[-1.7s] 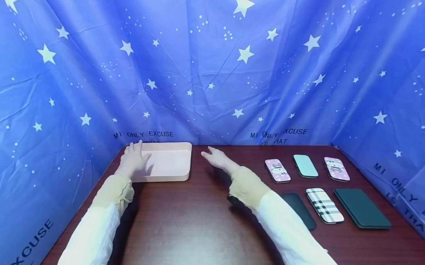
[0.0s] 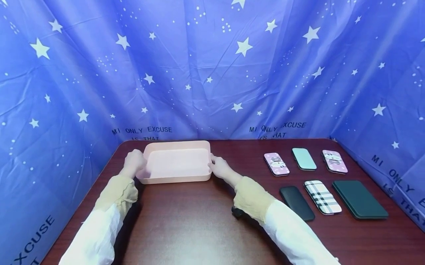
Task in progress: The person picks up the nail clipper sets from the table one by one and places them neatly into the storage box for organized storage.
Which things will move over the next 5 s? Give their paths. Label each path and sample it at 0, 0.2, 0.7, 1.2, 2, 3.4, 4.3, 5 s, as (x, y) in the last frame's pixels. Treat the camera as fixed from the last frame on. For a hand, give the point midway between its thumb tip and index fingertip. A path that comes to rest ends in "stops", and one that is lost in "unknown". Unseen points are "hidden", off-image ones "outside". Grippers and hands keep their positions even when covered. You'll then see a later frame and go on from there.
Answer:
pink plastic storage tray: (177, 162) (179, 163) (182, 165) (189, 168) (202, 174) (225, 184) (233, 188) (233, 188)
left hand: (146, 161) (148, 163) (149, 164) (158, 166) (170, 170) (191, 176) (200, 167) (202, 164)
right hand: (213, 164) (216, 161) (222, 161) (229, 165) (244, 171) (269, 182) (290, 182) (299, 195)

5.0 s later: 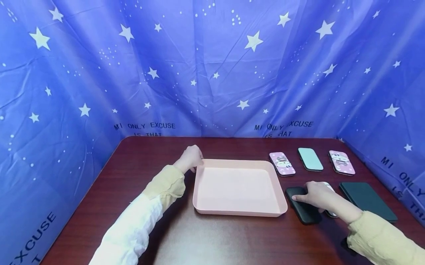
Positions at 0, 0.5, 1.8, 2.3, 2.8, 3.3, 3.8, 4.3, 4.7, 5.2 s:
black nail clipper case: (303, 205) (304, 206) (304, 207) (303, 196) (302, 185) (283, 171) (258, 163) (240, 165) (228, 167) (217, 176)

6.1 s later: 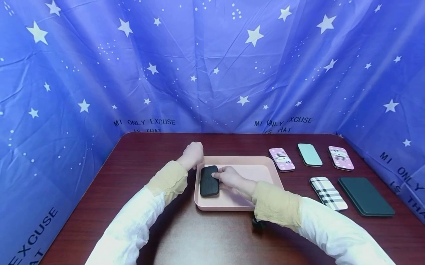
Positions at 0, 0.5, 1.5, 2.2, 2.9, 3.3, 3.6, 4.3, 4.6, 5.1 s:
right hand: (217, 176) (218, 177) (219, 182) (224, 172) (235, 148) (250, 143) (274, 138) (312, 147) (318, 148) (327, 155)

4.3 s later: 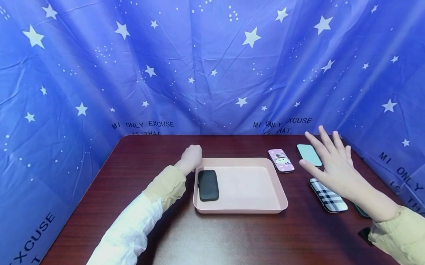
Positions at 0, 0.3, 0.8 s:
right hand: (310, 148) (317, 149) (326, 155)

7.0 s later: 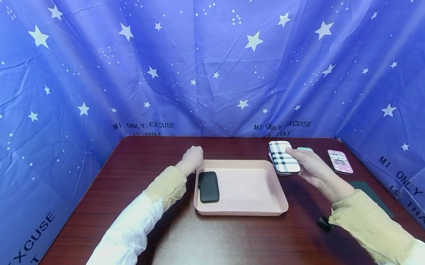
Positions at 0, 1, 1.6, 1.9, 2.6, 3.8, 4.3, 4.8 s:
white plaid nail clipper case: (284, 158) (258, 162) (244, 170) (239, 176) (232, 183) (232, 185) stops
right hand: (291, 151) (265, 157) (251, 164) (247, 171) (239, 178) (241, 181) stops

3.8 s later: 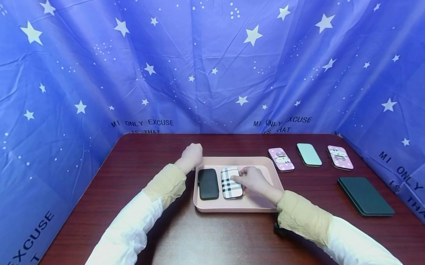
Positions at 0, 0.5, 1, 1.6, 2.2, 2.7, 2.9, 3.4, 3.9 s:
right hand: (241, 179) (241, 178) (241, 180) (246, 175) (252, 161) (268, 155) (276, 152) (303, 145) (334, 139)

